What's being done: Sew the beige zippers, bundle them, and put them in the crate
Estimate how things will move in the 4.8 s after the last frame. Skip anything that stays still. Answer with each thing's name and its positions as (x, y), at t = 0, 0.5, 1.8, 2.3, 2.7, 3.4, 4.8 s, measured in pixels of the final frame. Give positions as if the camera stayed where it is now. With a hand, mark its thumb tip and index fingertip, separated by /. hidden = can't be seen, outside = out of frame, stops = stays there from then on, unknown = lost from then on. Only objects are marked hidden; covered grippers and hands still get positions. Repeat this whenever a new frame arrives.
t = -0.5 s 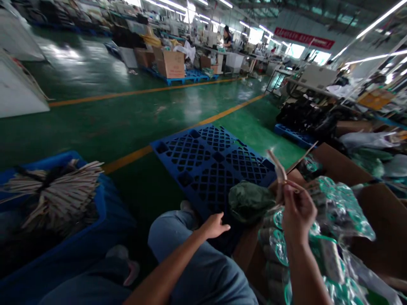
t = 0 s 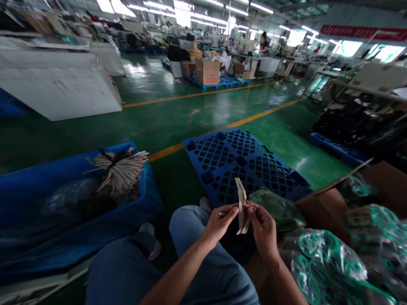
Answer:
green woven sack: (277, 209) (277, 209) hidden hidden (279, 225) hidden hidden
beige zipper: (242, 206) (235, 205) (220, 205) (217, 208) (209, 226) (126, 230) (121, 160)
small metal sewing attachment: (222, 214) (224, 217) (209, 233) (208, 236) (200, 254) hidden hidden
left hand: (239, 208)/(242, 206) (240, 208)/(243, 211) (225, 220)/(227, 227) (223, 220)/(227, 228) (201, 214)/(210, 216) (114, 227)/(130, 237) (106, 166)/(108, 170)
right hand: (250, 210)/(247, 204) (244, 224)/(239, 215) unknown

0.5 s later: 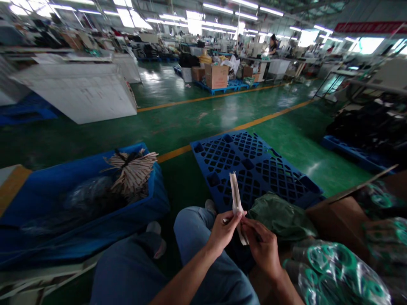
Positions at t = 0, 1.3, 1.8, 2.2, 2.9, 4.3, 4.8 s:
green woven sack: (282, 217) hidden hidden (283, 233) hidden hidden hidden
beige zipper: (238, 209) (223, 208) (219, 211) (210, 229) (131, 227) (132, 160) (133, 160)
small metal sewing attachment: (226, 220) (211, 237) (209, 239) (200, 257) hidden hidden hidden
left hand: (242, 213)/(247, 216) (227, 224)/(229, 232) (225, 224)/(229, 232) (202, 217)/(212, 219) (120, 223)/(135, 234) (119, 166)/(121, 169) (123, 167)/(121, 169)

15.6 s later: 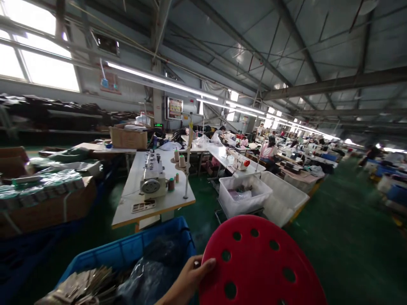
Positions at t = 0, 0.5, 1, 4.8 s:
red round stool: (261, 267) (249, 176) (233, 145) hidden
left hand: (216, 257)/(217, 264) (232, 150)/(231, 154) (227, 129)/(225, 131) unknown

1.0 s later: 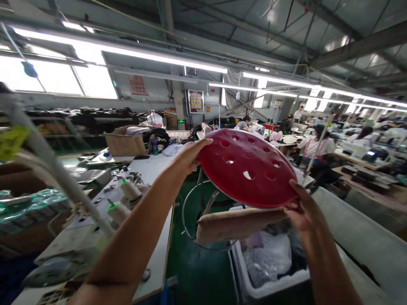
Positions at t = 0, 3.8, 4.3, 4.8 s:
red round stool: (247, 174) hidden hidden (216, 184)

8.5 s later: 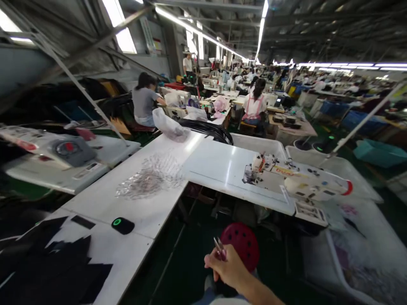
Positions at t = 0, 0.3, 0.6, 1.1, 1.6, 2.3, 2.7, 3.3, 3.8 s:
pink thread snips: (220, 249) (244, 239) (277, 213) (270, 179) (266, 176) stops
small metal sewing attachment: hidden hidden (268, 218) (265, 179) (258, 180) stops
right hand: (205, 256)/(207, 268) (234, 242)/(232, 241) (272, 209)/(264, 217) (275, 179)/(272, 177) (265, 179)/(265, 175) (244, 190)/(244, 182) (261, 182)/(260, 180) (260, 180)/(258, 180) (259, 181)/(261, 186)

